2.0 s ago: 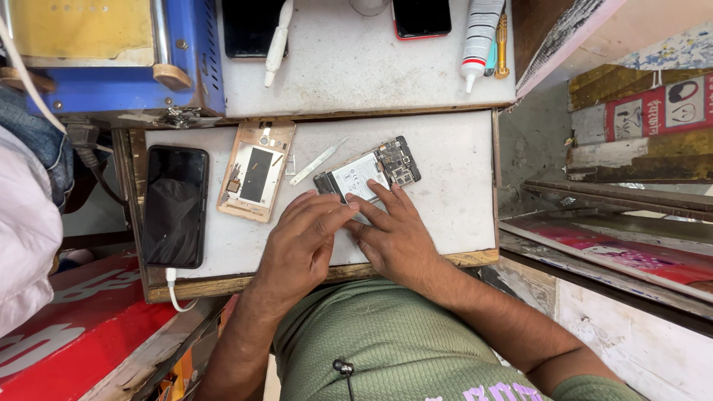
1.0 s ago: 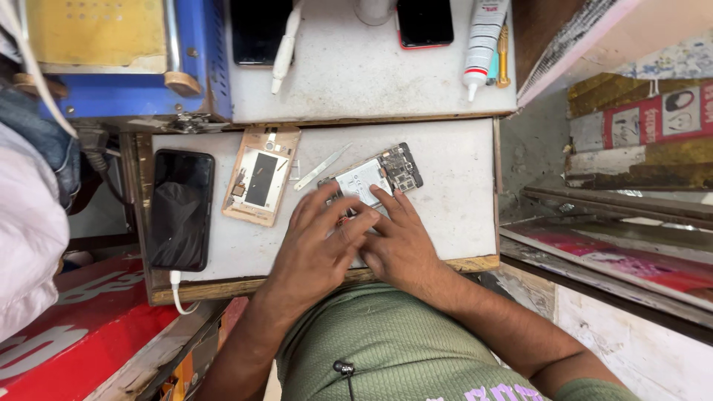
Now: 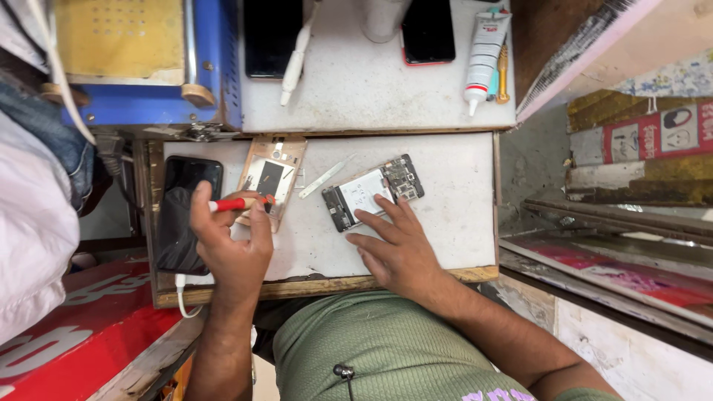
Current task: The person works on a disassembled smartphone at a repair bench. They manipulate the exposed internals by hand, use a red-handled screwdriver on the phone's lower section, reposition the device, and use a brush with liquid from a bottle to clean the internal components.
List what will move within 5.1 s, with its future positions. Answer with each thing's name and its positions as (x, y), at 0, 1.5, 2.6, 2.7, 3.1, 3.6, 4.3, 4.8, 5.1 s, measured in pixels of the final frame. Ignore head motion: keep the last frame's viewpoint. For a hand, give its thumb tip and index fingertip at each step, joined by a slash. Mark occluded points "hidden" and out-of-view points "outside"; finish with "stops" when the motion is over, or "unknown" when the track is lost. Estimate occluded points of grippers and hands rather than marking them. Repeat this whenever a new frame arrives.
red-handled precision screwdriver: (238, 204) (299, 208) (326, 222) (327, 222) (340, 218) (341, 212) (324, 212) (339, 212) (319, 213)
left hand: (259, 202)/(212, 185) (312, 214)/(271, 183) (331, 222)/(316, 214) (332, 222)/(321, 216) (341, 233)/(350, 217) (342, 228)/(355, 205) (333, 214)/(324, 194) (340, 219)/(342, 200) (332, 216)/(316, 196)
right hand: (363, 253)/(351, 238) (366, 225)/(358, 213) (365, 225)/(358, 213) (366, 225)/(358, 213) (368, 228)/(359, 216) stops

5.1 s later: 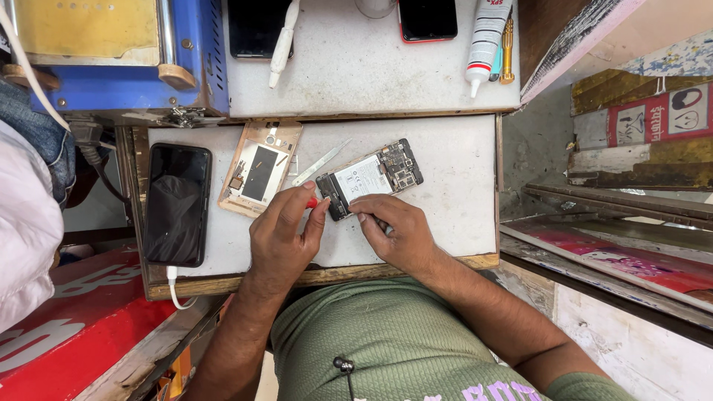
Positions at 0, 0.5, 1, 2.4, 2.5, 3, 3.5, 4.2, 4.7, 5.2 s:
red-handled precision screwdriver: (312, 202) (284, 189) (297, 189) (340, 211) (343, 210) (316, 204) (302, 199) (331, 224) (285, 195) (298, 176)
left hand: (327, 204)/(308, 183) (299, 184)/(260, 157) (313, 185)/(274, 157) (340, 223)/(353, 206) (340, 219)/(352, 197) (323, 209)/(308, 179) (309, 205)/(279, 169) (338, 226)/(316, 210) (298, 193)/(265, 179) (307, 178)/(282, 159)
right hand: (363, 217)/(353, 208) (360, 217)/(353, 207) (361, 216)/(352, 207) (363, 219)/(355, 205) (363, 218)/(354, 206) (353, 222)/(344, 209) stops

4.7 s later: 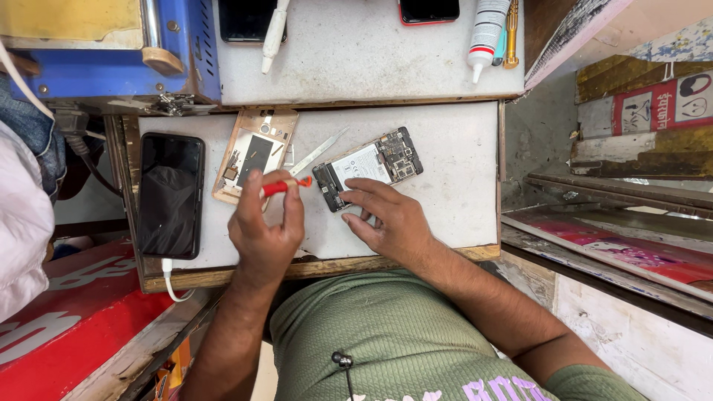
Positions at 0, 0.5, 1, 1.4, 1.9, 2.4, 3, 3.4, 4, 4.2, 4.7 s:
red-handled precision screwdriver: (281, 186) (295, 166) (314, 163) (309, 156) (306, 154) (307, 159) (316, 159) (191, 167) (199, 163) (234, 181) (278, 175)
left hand: (295, 184)/(259, 170) (304, 168)/(277, 149) (313, 173)/(315, 147) (313, 165)/(311, 133) (315, 159)/(314, 131) (312, 163)/(315, 137) (314, 170)/(318, 145) (209, 164)/(151, 149) (210, 159)/(160, 145) (246, 175)/(191, 154) (298, 174)/(248, 143)

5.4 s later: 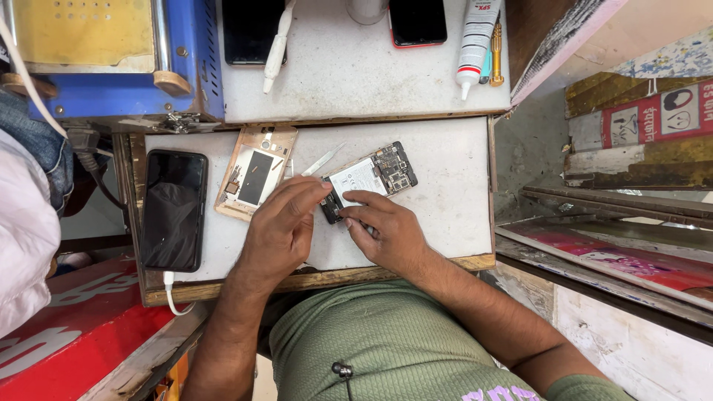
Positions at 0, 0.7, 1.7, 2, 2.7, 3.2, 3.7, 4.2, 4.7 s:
red-handled precision screwdriver: (323, 195) (327, 198) (322, 198) (322, 196) (199, 189) (247, 198) (300, 207) (312, 222) (295, 211)
left hand: (319, 206)/(328, 178) (319, 206)/(340, 184) (316, 205)/(331, 183) (316, 205)/(327, 184) (211, 186)/(161, 172) (258, 195)/(208, 172) (313, 205)/(269, 175) (330, 223)/(284, 200) (314, 208)/(275, 197)

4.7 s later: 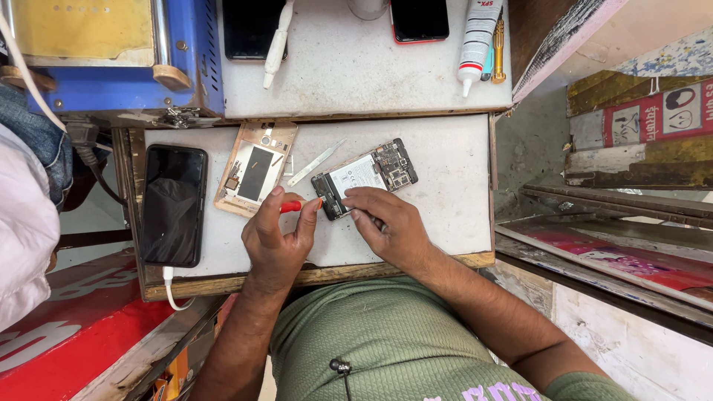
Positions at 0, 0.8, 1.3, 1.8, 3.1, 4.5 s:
red-handled precision screwdriver: (296, 206) (317, 200) (307, 203) (304, 201) (325, 196) (329, 203)
left hand: (315, 203)/(276, 192) (333, 209)/(325, 189) (327, 203)/(304, 185) (324, 202)/(299, 181) (326, 205)/(331, 177) (324, 211)/(332, 191)
right hand: (353, 215)/(346, 200) (358, 214)/(379, 224) (367, 214)/(378, 233) (364, 209)/(357, 215) (363, 215)/(352, 207) (360, 214)/(350, 206)

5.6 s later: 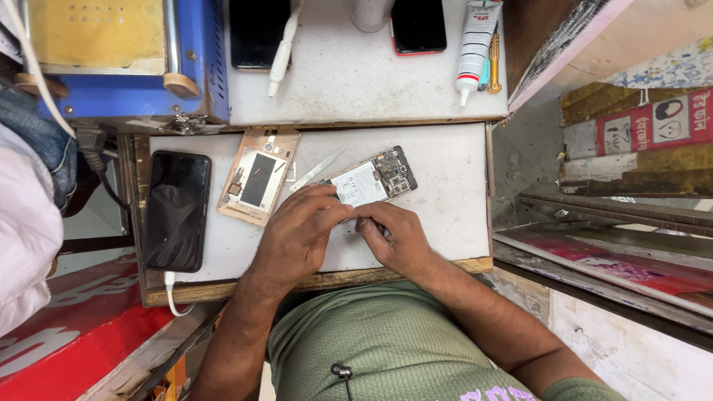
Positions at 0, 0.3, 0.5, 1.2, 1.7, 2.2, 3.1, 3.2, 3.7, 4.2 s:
red-handled precision screwdriver: (344, 212) (281, 199) (292, 204) (181, 202) (196, 192) (287, 201) (306, 208) (306, 209) (309, 206) (313, 204)
left hand: (328, 222)/(349, 204) (292, 205)/(285, 171) (295, 210)/(292, 185) (196, 197)/(160, 192) (210, 187)/(159, 175) (302, 202)/(261, 174) (320, 213)/(293, 185) (320, 215)/(293, 188) (334, 228)/(356, 205) (331, 208)/(311, 180)
right hand: (365, 222)/(354, 213) (372, 219)/(361, 212) (386, 212)/(376, 205) (506, 164)/(501, 152) (464, 194)/(451, 199) (470, 204)/(444, 195) (472, 174)/(479, 169) (489, 164)/(489, 157) (412, 210)/(400, 205) (358, 247)/(344, 240)

